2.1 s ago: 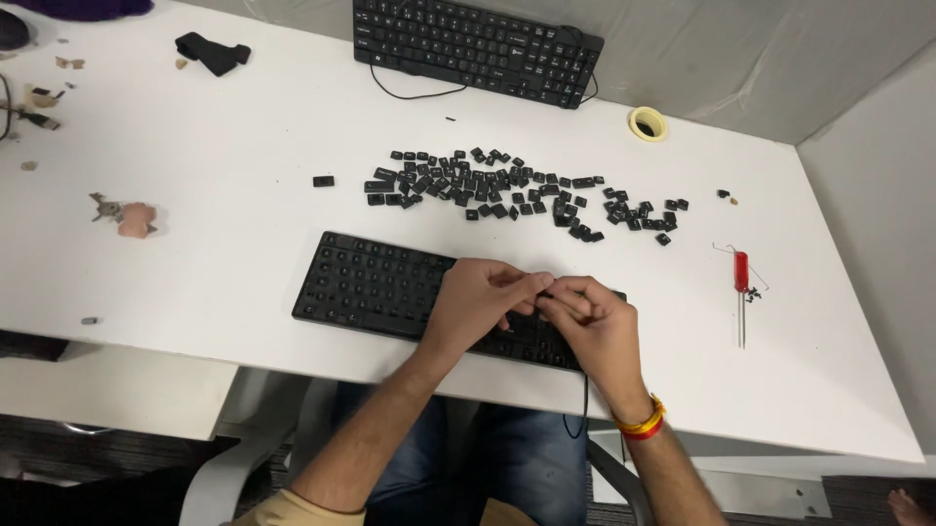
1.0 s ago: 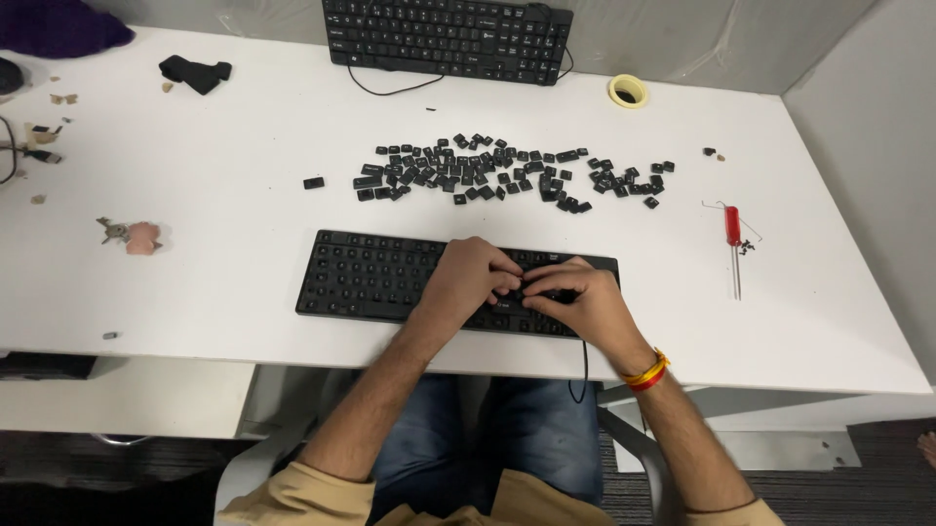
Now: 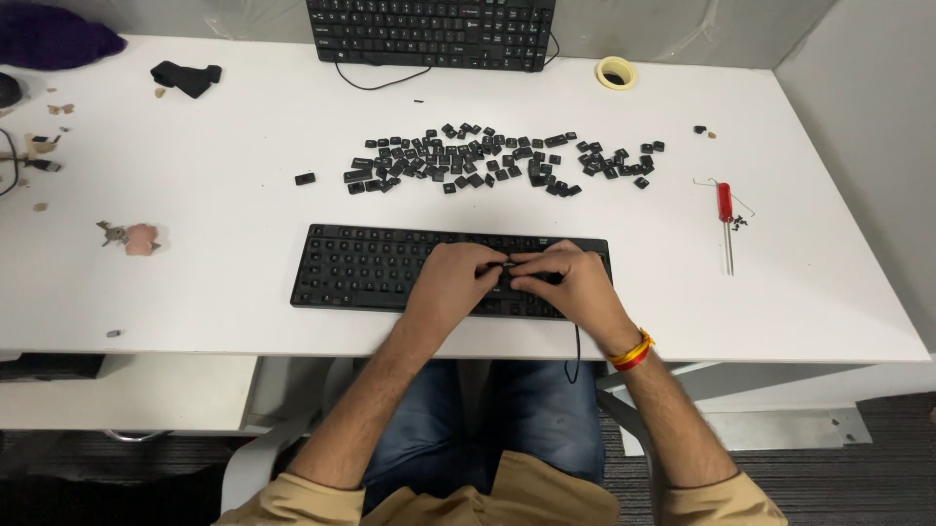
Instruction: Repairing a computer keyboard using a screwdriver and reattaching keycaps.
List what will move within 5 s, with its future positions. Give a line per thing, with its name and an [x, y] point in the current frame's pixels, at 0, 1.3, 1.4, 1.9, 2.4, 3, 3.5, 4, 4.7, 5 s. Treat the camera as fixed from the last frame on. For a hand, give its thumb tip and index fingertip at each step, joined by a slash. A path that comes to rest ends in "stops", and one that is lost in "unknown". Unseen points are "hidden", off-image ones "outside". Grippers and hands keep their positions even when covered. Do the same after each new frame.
wide black keycap: [507, 264] [525, 256] [520, 262] [519, 249] [496, 247] [511, 239] [524, 267] [481, 263] stops
left hand: [499, 271]/[504, 259] [493, 306]/[496, 286] [494, 304]/[498, 286] [463, 259]/[472, 244] [467, 272]/[482, 240] [481, 283]/[485, 242] [476, 281]/[483, 258] [449, 266]/[465, 253] [458, 273]/[474, 258] [460, 274]/[475, 262]
right hand: [516, 289]/[512, 273] [530, 275]/[530, 251] [527, 279]/[526, 252] [528, 262]/[525, 238] [510, 267]/[503, 241] [520, 256]/[514, 234] [534, 277]/[527, 252] [492, 283]/[487, 254] stops

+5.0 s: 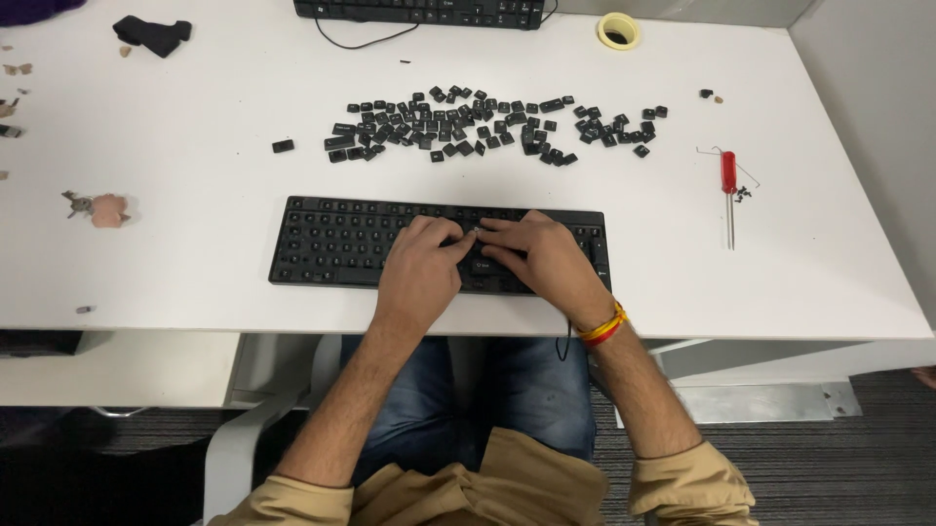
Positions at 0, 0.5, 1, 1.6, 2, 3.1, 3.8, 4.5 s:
wide black keycap: [480, 235] [480, 234] [480, 233] [481, 233] [507, 224] [490, 241] stops
left hand: [456, 249]/[472, 236] [454, 249]/[472, 234] [452, 250]/[471, 234] [452, 254]/[471, 232] [445, 251]/[465, 233] [464, 262]/[475, 260] [461, 256]/[470, 261] [470, 258]/[480, 246]
right hand: [489, 255]/[480, 234] [488, 255]/[483, 233] [486, 255]/[484, 230] [488, 255]/[483, 231] [516, 241]/[513, 214] [498, 265]/[492, 249] [504, 247]/[493, 233] [500, 260]/[489, 241]

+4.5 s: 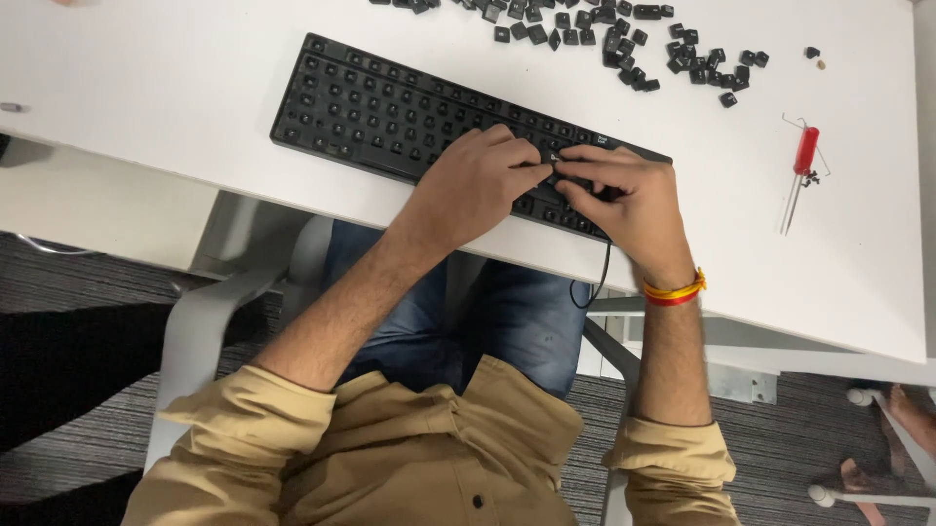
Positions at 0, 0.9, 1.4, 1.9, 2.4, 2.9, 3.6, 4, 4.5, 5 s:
small black keycap: hidden hidden hidden hidden hidden hidden [701, 92] [686, 112] [692, 116] [711, 106]
right hand: [563, 190]/[560, 164] [576, 186]/[563, 167] [594, 188]/[577, 159] [626, 165]/[617, 142] [800, 71]/[803, 57] [733, 63]/[732, 46] [732, 81]/[734, 71] [703, 111]/[704, 94] [707, 120]/[704, 104] [781, 79]/[787, 63]

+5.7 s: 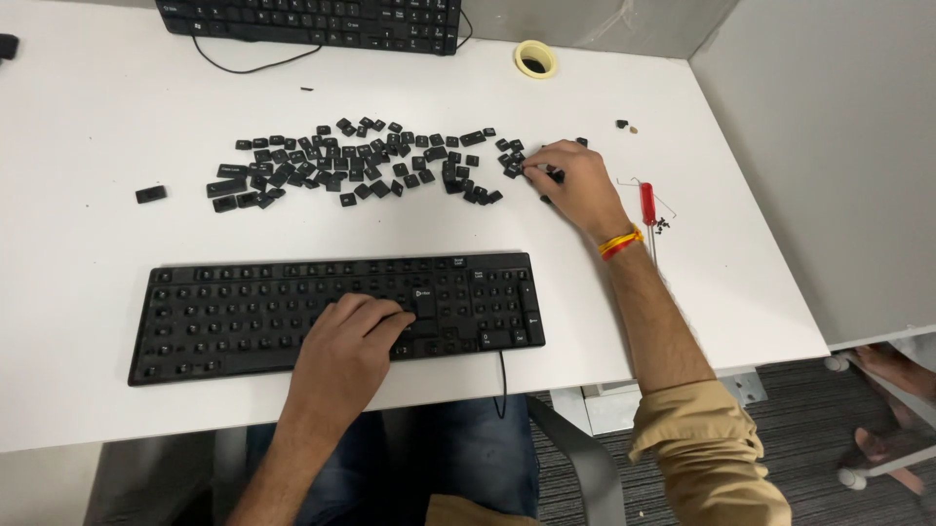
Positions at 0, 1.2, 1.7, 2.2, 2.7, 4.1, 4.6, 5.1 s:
small black keycap: [546, 199] [546, 199] [546, 199] [546, 199] [538, 194] [486, 204] stops
small black keycap: [582, 142] [575, 164] [578, 164] [572, 170] hidden hidden hidden hidden
right hand: [530, 174]/[528, 164] [580, 166]/[580, 157] [584, 171]/[585, 154] [580, 178]/[576, 167] [547, 200]/[548, 190] [489, 219]/[490, 199] [524, 181]/[516, 167] [542, 187]/[523, 167]

